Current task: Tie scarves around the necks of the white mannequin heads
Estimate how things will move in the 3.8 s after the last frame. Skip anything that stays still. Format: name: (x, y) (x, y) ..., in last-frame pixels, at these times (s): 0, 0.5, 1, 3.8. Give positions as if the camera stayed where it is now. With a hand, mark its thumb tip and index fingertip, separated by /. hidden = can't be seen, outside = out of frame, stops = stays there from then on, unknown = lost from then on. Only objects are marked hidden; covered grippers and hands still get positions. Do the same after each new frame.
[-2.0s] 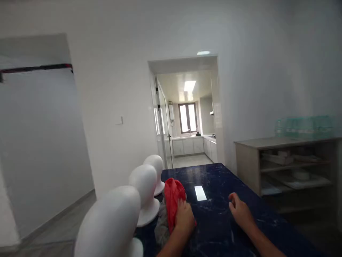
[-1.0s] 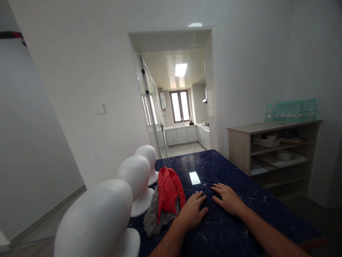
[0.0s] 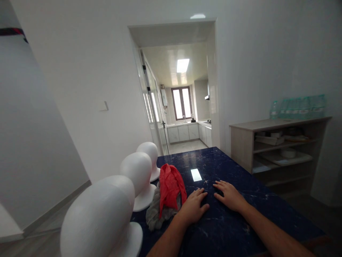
white mannequin head: (99, 218) (99, 218) (99, 218) (210, 180)
left hand: (209, 207)/(209, 193) (210, 208)/(209, 193) (210, 208)/(208, 193) (200, 223)/(194, 191)

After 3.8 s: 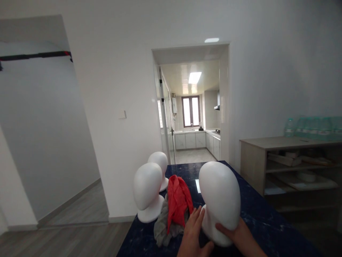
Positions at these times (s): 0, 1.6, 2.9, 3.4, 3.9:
white mannequin head: (220, 200) (216, 188) stops
red scarf: (179, 200) (179, 197) (200, 227) (253, 233) (239, 236)
left hand: (209, 245)/(203, 209) (183, 196)/(184, 193) (181, 211)/(199, 217) (199, 230)/(194, 230) (201, 219)/(194, 223)
right hand: (218, 222)/(222, 209) (200, 227)/(198, 217) (224, 240)/(214, 228) unknown

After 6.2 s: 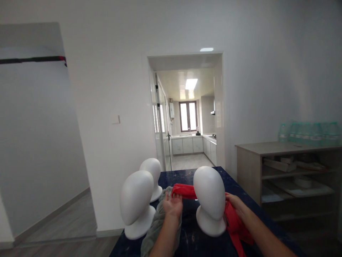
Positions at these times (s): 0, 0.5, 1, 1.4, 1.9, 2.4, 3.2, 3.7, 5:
red scarf: (231, 218) (209, 226) (218, 230) (215, 229) (218, 234) (214, 233) (212, 227) (210, 227) (216, 226)
left hand: (170, 192)/(174, 185) (200, 227)/(201, 215) (219, 232)/(218, 229) (214, 229)/(215, 228) (210, 233)/(212, 231) (212, 233)/(213, 228) (214, 228)/(212, 222) (214, 222)/(212, 217) (211, 236)/(193, 206)

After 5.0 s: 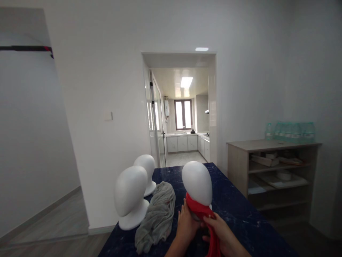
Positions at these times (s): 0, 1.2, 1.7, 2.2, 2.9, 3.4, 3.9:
white mannequin head: (197, 188) (199, 188) (198, 187) (225, 156) (211, 161) stops
red scarf: (204, 213) (210, 198) (207, 185) (226, 177) (208, 170) (206, 171) (211, 173)
left hand: (201, 223)/(185, 199) (202, 225)/(190, 195) (201, 222)/(192, 193) (202, 216)/(197, 199) (203, 219)/(200, 207) (202, 217)/(199, 208) (196, 211)/(196, 203)
right hand: (203, 216)/(205, 213) (222, 202)/(213, 195) (199, 207)/(201, 193) (228, 170)/(234, 164) (210, 171)/(218, 165) (210, 175)/(216, 169) (208, 207)/(209, 198)

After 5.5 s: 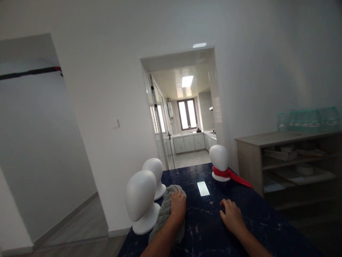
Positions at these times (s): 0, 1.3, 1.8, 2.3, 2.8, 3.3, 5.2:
grey scarf: (168, 213) (240, 211) (240, 212) (238, 227) (229, 236) (222, 240) hidden
right hand: (223, 211)/(221, 208) (237, 187)/(225, 183) (261, 189)/(255, 190) (194, 240)/(184, 223) (191, 212)/(195, 218) (201, 225)/(203, 228) unknown

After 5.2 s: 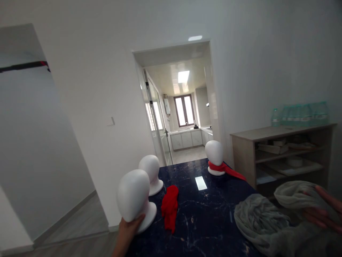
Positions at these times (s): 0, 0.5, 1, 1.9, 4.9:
white mannequin head: (135, 200) (189, 190) (189, 190) stops
grey scarf: hidden hidden (263, 218) (229, 222) (248, 219)
left hand: (142, 213)/(135, 210) (196, 207)/(183, 194) unknown

